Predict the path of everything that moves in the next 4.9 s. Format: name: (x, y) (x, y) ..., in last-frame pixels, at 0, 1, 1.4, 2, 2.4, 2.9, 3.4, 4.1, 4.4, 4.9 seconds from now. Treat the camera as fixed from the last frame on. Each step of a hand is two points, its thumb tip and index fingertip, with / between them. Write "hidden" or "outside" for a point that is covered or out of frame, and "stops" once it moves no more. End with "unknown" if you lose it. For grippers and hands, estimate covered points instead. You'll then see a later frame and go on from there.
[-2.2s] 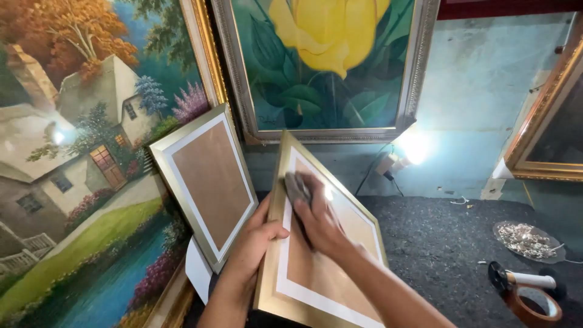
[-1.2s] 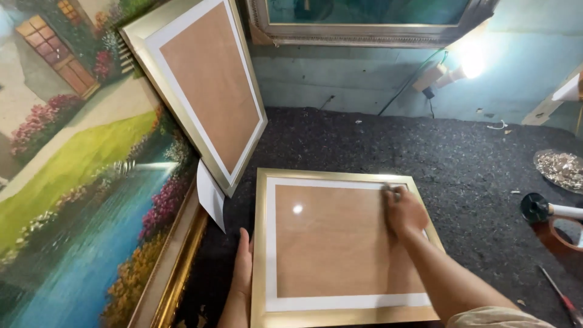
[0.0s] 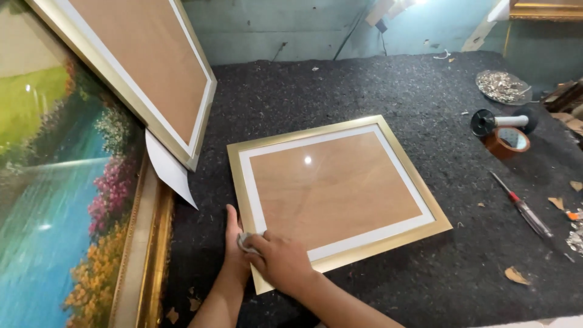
gold picture frame with white mat: (330, 192) (323, 197) (330, 193) (335, 194) (334, 194) (342, 190) (334, 190) (323, 193) stops
gray cleaning cloth: (247, 243) (399, 204) (252, 236) (323, 159) (305, 150) (236, 155) (309, 199) (298, 243) (438, 195) (302, 221)
left hand: (230, 205)/(256, 208) (230, 209)/(264, 203) (228, 211)/(254, 206) (221, 206)/(251, 201) (218, 206)/(255, 201) (222, 205)/(263, 202) (221, 202)/(248, 195) (246, 210)/(274, 209) (250, 209)/(274, 206) (251, 205)/(272, 204)
right hand: (248, 255)/(250, 246) (397, 206)/(404, 204) (252, 248)/(250, 235) (321, 161)/(326, 157) (304, 149)/(309, 149) (236, 152)/(237, 157) (312, 208)/(314, 201) (298, 256)/(298, 246) (437, 198)/(440, 197) (305, 236)/(303, 223)

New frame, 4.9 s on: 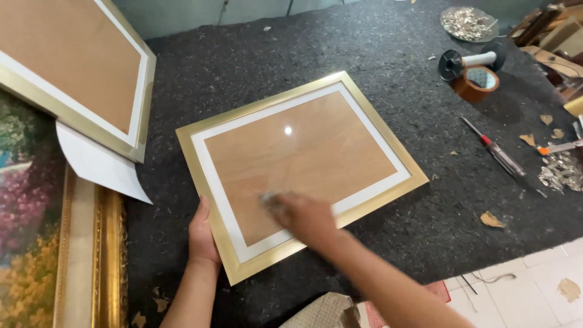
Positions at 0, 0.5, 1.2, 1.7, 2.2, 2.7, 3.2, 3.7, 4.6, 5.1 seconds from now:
gold picture frame with white mat: (295, 167) (303, 158) (303, 167) (308, 160) (296, 164) stops
gray cleaning cloth: (269, 200) (219, 197) (305, 77) (182, 154) (375, 133) (268, 220) (432, 184) (456, 188) stops
folded white paper: outside outside outside outside outside outside outside outside (576, 136) (443, 154)
left hand: (208, 190)/(234, 185) (181, 191)/(217, 183) (207, 194)/(232, 191) (174, 193)/(217, 183) (206, 188)/(224, 182) (208, 196)/(233, 192) (210, 184)/(189, 172) (400, 164)/(387, 154) outside/(573, 109) (454, 136)/(449, 127)
right hand: (274, 215)/(272, 201) (220, 210)/(218, 198) (301, 72)/(306, 75) (174, 154)/(184, 155) (370, 135)/(376, 130) (270, 233)/(269, 222) (444, 162)/(440, 160) outside outside (519, 131)/(506, 119)

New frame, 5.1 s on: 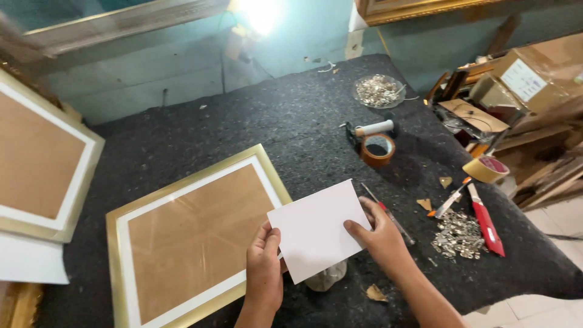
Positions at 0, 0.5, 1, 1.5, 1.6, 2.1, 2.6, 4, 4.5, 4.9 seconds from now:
folded white paper: (319, 230) (260, 237) (307, 242) (359, 207) (360, 205) (357, 204) (363, 209) (355, 204) (371, 203) (365, 197)
red utility knife: (485, 221) (485, 221) (485, 221) (485, 221) (485, 221) (485, 221) (485, 221) (485, 221) (485, 221) (480, 210)
left hand: (276, 230)/(283, 218) (236, 251)/(239, 233) (274, 251)/(283, 226) (326, 221)/(339, 215) (344, 234)/(347, 235) (346, 205)/(343, 201) (354, 214)/(349, 206) (353, 190)/(352, 180) (372, 188)/(371, 180) (371, 192)/(368, 187)
right hand: (345, 220)/(359, 199) (250, 281)/(237, 253) (288, 256)/(292, 231) (354, 210)/(352, 195) (357, 208)/(355, 194) (361, 205)/(356, 186) (369, 206)/(362, 192) (380, 200)/(374, 207) (410, 217)/(417, 246) (481, 224)/(494, 215)

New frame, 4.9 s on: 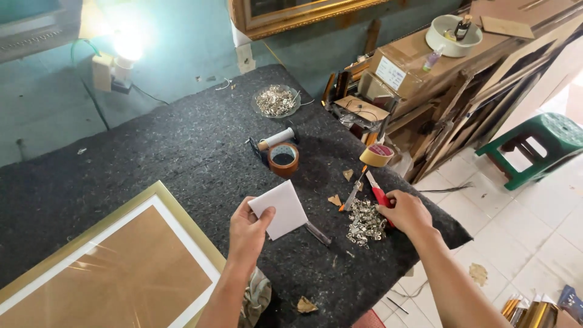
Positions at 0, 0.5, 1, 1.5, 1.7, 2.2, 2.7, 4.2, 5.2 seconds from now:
folded white paper: (279, 210) (252, 229) (263, 229) (263, 228) (263, 227) (264, 229) (264, 228) (254, 234) (263, 243)
red utility knife: (379, 194) (325, 191) (300, 211) (297, 208) (297, 209) (291, 207) (282, 220) (298, 208) (301, 199)
left hand: (274, 209)/(270, 204) (240, 234)/(238, 225) (246, 232)/(253, 231) (247, 229)/(253, 230) (247, 227)/(253, 231) (248, 227)/(254, 231) (247, 227)/(252, 231) (262, 234)/(250, 233) (256, 230)/(254, 226)
right hand: (378, 209)/(387, 198) (330, 199)/(325, 204) (295, 213)/(299, 219) (291, 213)/(297, 217) (293, 215)/(303, 217) (289, 211)/(302, 214) (284, 224)/(296, 224) (268, 227)/(283, 226) (268, 220)/(277, 216)

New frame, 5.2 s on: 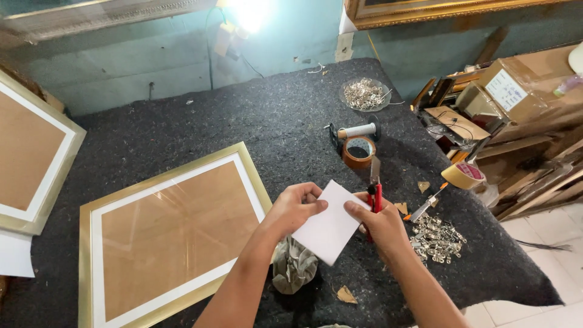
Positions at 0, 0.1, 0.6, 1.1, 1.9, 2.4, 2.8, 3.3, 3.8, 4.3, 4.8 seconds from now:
folded white paper: (330, 222) (334, 216) (335, 227) (330, 222) (331, 221) (330, 222) (328, 217) (322, 209) (317, 213) stops
red utility knife: (375, 194) (379, 194) (377, 206) (367, 198) (361, 199) (361, 203) (362, 200) (357, 203) (351, 205) (341, 206) (341, 204)
left hand: (327, 208)/(326, 204) (331, 202)/(329, 199) (330, 211)/(334, 195) (331, 200)/(331, 193) (339, 206)/(325, 215) (332, 199)/(320, 212) (342, 209)/(331, 211) (340, 204)/(334, 196) (315, 217)/(313, 209) stops
right hand: (341, 203)/(348, 203) (345, 201)/(354, 206) (377, 192)/(357, 205) (345, 224)/(346, 204) (339, 224)/(342, 212) (339, 221)/(349, 224) (334, 220)/(345, 222) (332, 217)/(340, 217) (354, 207)/(360, 225) (347, 208)/(358, 219) (346, 203)/(362, 216)

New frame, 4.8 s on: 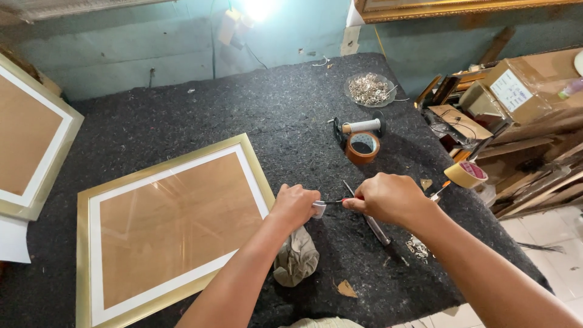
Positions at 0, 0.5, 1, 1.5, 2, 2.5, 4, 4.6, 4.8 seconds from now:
folded white paper: (318, 210) (319, 210) (319, 209) (319, 209) (315, 207) (279, 182) (320, 224) (320, 221) (324, 213)
red utility knife: (344, 201) (341, 201) (335, 204) (331, 211) (335, 220) (341, 226) (353, 212) (360, 206) (370, 200)
left hand: (314, 213)/(313, 206) (316, 213)/(314, 205) (315, 213)/(314, 206) (315, 212)/(314, 205) (316, 209)/(317, 198) (286, 173)/(278, 172) (322, 213)/(322, 214) (321, 207)/(324, 202) (319, 203)/(320, 201)
right hand: (349, 200)/(365, 214) (341, 201)/(359, 211) (336, 207)/(353, 214) (331, 210)/(345, 215) (335, 222)/(344, 229) (336, 231)/(350, 237) (329, 233)/(337, 203) (339, 220)/(340, 214) (346, 210)/(345, 212)

